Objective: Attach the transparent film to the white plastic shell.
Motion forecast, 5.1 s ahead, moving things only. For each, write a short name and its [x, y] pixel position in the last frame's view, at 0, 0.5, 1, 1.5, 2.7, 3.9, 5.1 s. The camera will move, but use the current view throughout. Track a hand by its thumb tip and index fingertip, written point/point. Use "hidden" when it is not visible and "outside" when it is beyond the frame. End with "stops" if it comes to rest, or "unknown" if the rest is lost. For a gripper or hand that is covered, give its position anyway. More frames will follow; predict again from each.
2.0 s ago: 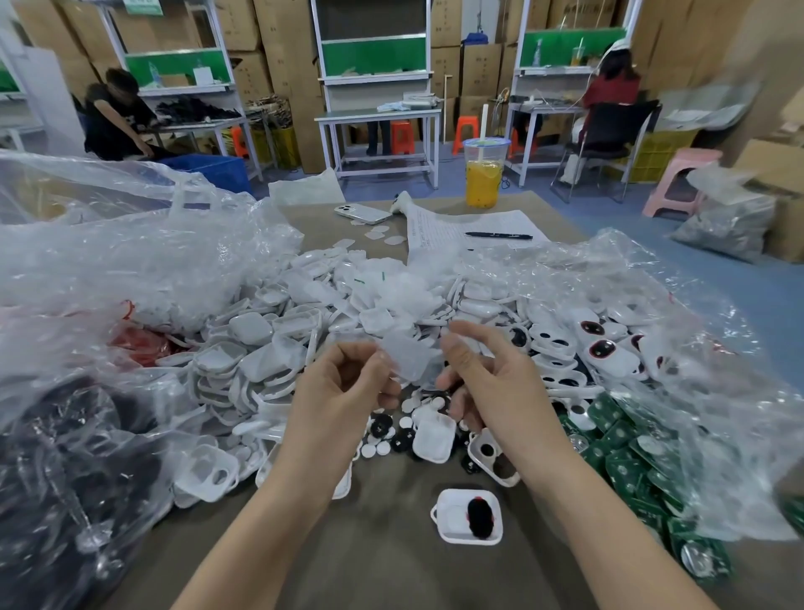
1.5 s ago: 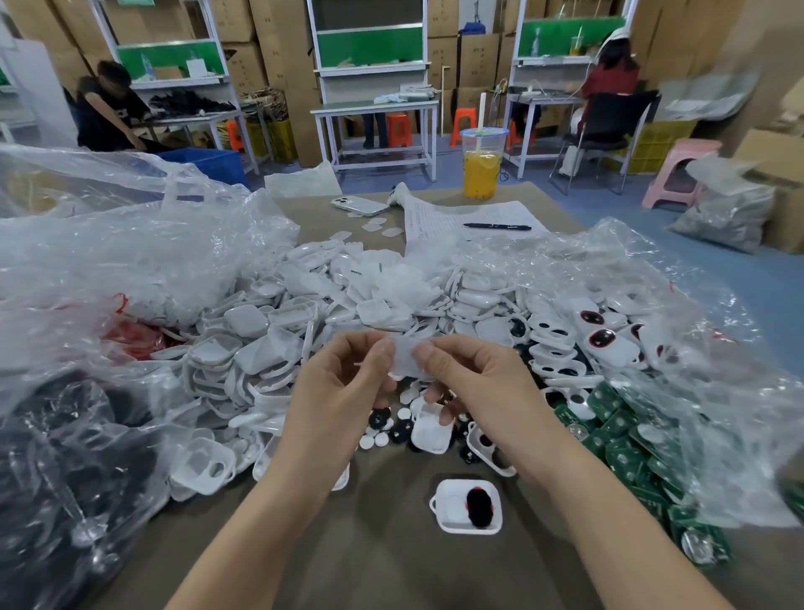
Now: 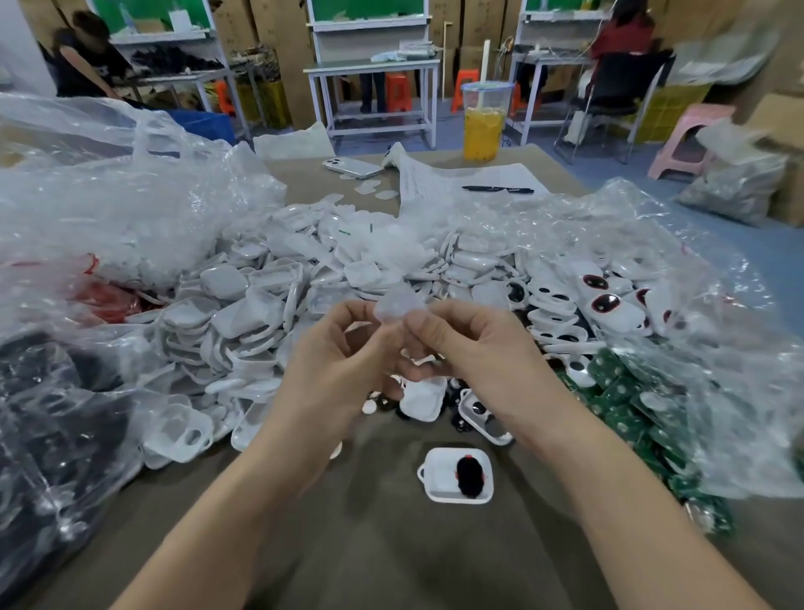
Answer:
transparent film piece: [400, 306] [444, 368] [462, 441] [458, 472] [463, 474] [455, 465] [442, 451]
white shell with loop and dark button: [457, 475] [457, 475] [457, 475] [457, 475] [460, 477] [454, 468] [442, 452]
white shell with oval cutout: [485, 416] [485, 416] [485, 416] [485, 416] [485, 416] [485, 416] [500, 361]
left hand: [400, 316]/[397, 325] [423, 382]/[423, 371] [453, 425]/[468, 402] [454, 448]/[469, 434] [461, 479]/[476, 453] [452, 500]/[436, 487] [370, 378]/[371, 375]
right hand: [412, 315]/[398, 320] [459, 362]/[444, 340] [494, 428]/[487, 405] [477, 515]/[461, 440] [467, 506]/[471, 480] [473, 492]/[481, 471] [508, 367]/[510, 369]

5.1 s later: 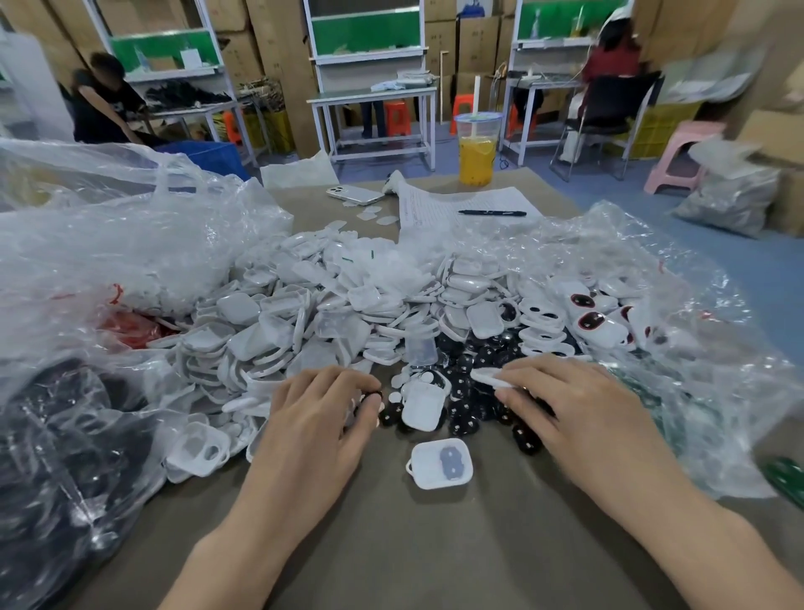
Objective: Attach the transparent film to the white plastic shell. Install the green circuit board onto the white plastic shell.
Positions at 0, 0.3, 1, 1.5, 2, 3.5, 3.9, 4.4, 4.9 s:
green circuit board: hidden hidden hidden hidden hidden [411, 361] [417, 363] [409, 373] [400, 384]
white shell with oval cutout: [492, 377] [491, 373] [494, 370] [496, 375] [512, 380] hidden hidden hidden hidden
left hand: [373, 396]/[374, 393] [398, 420]/[392, 388] [385, 372]/[384, 369] [382, 370]/[383, 365] [379, 386]/[386, 376] [397, 362]/[403, 342] [386, 359]/[400, 352] [381, 362]/[408, 376] [377, 369]/[394, 384]
right hand: [500, 383]/[503, 384] [470, 372]/[469, 341] [473, 367]/[465, 347] [471, 372]/[457, 346] [559, 395]/[547, 370] [429, 358]/[413, 334] [432, 362]/[415, 344] [420, 369]/[405, 351] [410, 381]/[398, 359]

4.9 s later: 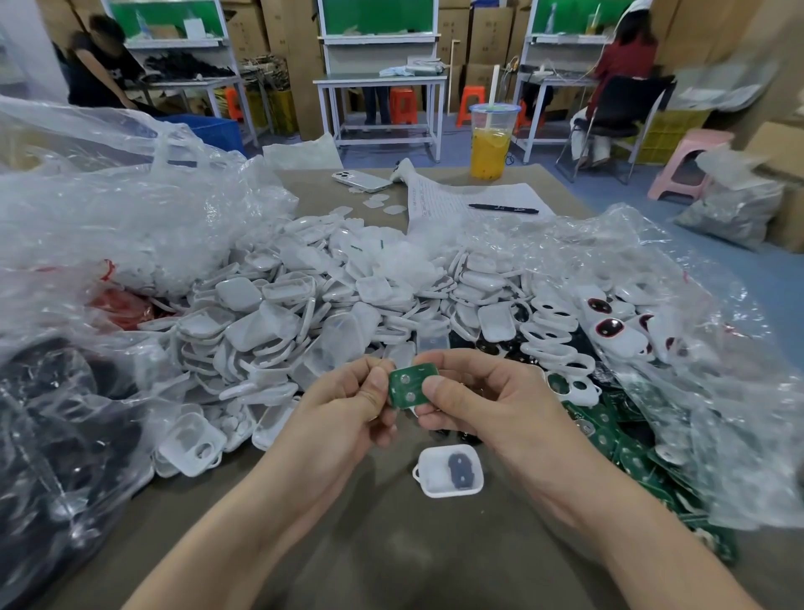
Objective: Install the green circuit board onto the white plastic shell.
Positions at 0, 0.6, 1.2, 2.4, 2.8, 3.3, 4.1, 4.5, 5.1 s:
green circuit board: [412, 385] [408, 389] [420, 375] [424, 368] [452, 343] [461, 347] [432, 365] stops
thin green circuit board edge strip: hidden hidden hidden [378, 345] [379, 300] [381, 247] stops
left hand: [387, 368]/[404, 384] [382, 374]/[406, 386] [392, 368]/[416, 373] [387, 359]/[403, 378] [381, 286]/[403, 300] [418, 339]/[421, 323] [409, 355]/[426, 354] [403, 349]/[430, 350] [406, 360]/[429, 357]
right hand: [424, 383]/[411, 359] [418, 384]/[408, 361] [424, 372]/[419, 359] [434, 366]/[424, 348] [459, 344]/[454, 328] [474, 345]/[464, 326] [454, 352]/[431, 335] [457, 354]/[433, 333] [456, 344]/[434, 335]

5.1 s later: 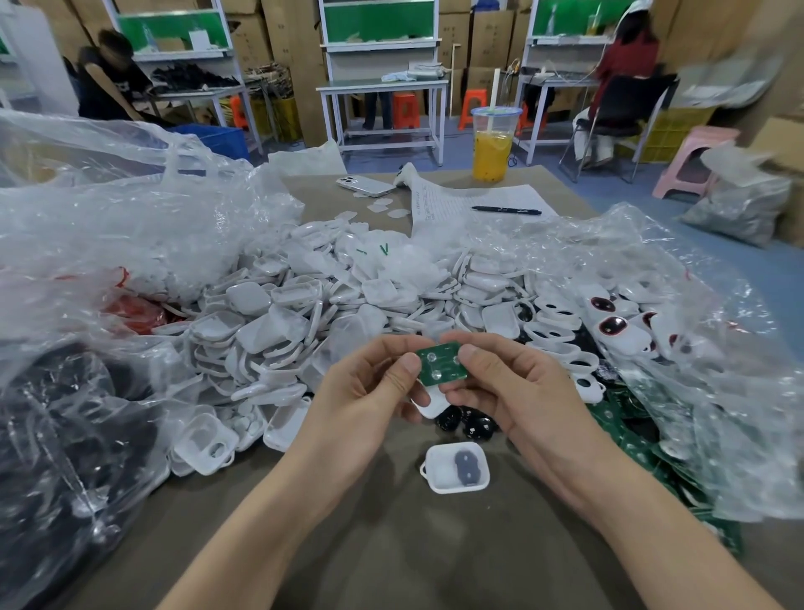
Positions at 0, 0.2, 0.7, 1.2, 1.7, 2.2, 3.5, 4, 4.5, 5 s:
white shell with loop and dark button: [456, 468] [456, 468] [456, 468] [456, 468] [456, 468] [456, 468] [465, 463] [463, 464] [464, 464] [473, 465]
green circuit board: [442, 363] [439, 364] [451, 361] [437, 371] [444, 373] [447, 447] [466, 461] stops
left hand: [412, 359]/[435, 356] [411, 358]/[433, 354] [460, 388]/[456, 331] [447, 391]/[444, 342] [441, 388]/[438, 372] [448, 471]/[442, 457] [465, 482]/[470, 469] [467, 486]/[473, 472] [460, 481]/[470, 473] [461, 488]/[477, 475]
right hand: [461, 342]/[439, 335] [463, 347]/[443, 337] [454, 363]/[424, 351] [451, 360]/[428, 354] [460, 365]/[437, 368] [486, 448]/[475, 394] [464, 495]/[445, 412] [462, 494]/[454, 440] stops

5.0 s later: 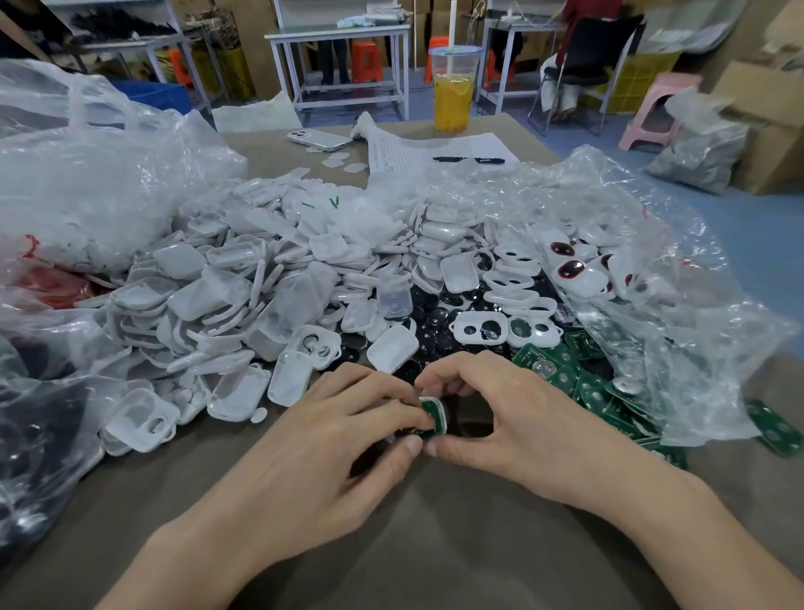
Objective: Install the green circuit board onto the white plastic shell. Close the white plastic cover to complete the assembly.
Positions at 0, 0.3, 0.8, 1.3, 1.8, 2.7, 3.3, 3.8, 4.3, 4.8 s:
white shell with loop and dark button: [431, 418] [431, 417] [415, 425] stops
green circuit board: [430, 415] [431, 415] [417, 421] stops
white plastic cover: [392, 348] [392, 348] [392, 348] [392, 348] [392, 348] [392, 348] [392, 348] [392, 348] [392, 348] [390, 322]
left hand: [416, 440]/[433, 427] [417, 443]/[434, 424] [388, 411]/[405, 413] [375, 405]/[398, 415] [371, 407]/[406, 410] [418, 449]/[411, 423] [357, 374]/[361, 345] [348, 366]/[360, 347] [351, 364]/[356, 345] [360, 352]/[367, 343]
right hand: [421, 449]/[413, 393] [422, 449]/[412, 391] [422, 453]/[417, 413] [423, 450]/[421, 420] [421, 450]/[419, 421] [419, 435]/[420, 421] [468, 367]/[475, 338] [470, 361]/[475, 338] [393, 327]/[410, 314] [401, 314]/[403, 312]

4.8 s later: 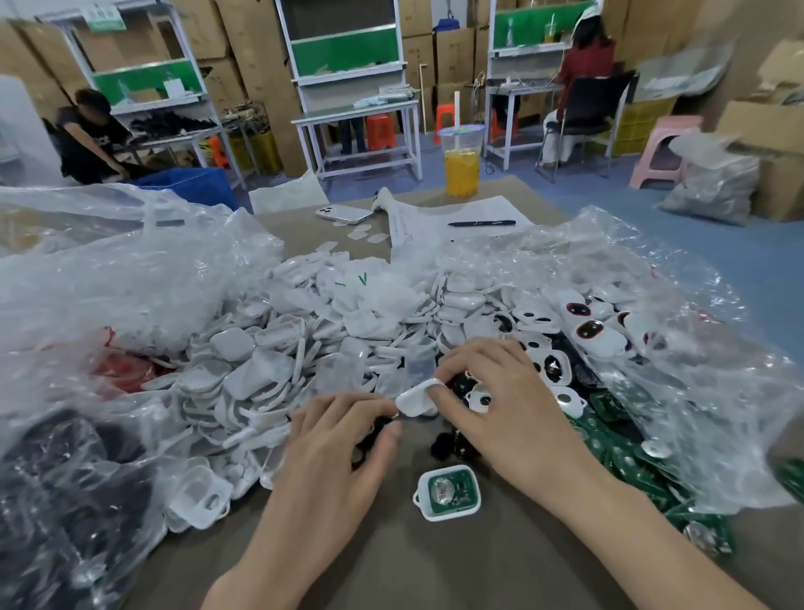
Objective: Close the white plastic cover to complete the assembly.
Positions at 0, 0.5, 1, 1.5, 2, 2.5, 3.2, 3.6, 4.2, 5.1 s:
white plastic cover: [421, 397] [408, 394] [402, 398] [399, 399] [400, 398] [399, 397] [408, 403] [404, 399] [404, 399] [420, 413]
left hand: [395, 427]/[400, 416] [387, 412]/[398, 381] [373, 409]/[393, 385] [371, 409]/[393, 383] [371, 411]/[393, 386] [373, 411]/[393, 383] [392, 420]/[399, 386] [396, 432]/[397, 384] [389, 426]/[386, 380] [417, 437]/[400, 439]
right hand: [430, 389]/[432, 387] [433, 378]/[411, 373] [427, 385]/[404, 374] [427, 387]/[403, 378] [426, 387]/[403, 374] [426, 389]/[403, 374] [417, 406]/[420, 396] [410, 419]/[410, 378] [437, 389]/[414, 373] [420, 403]/[407, 368]

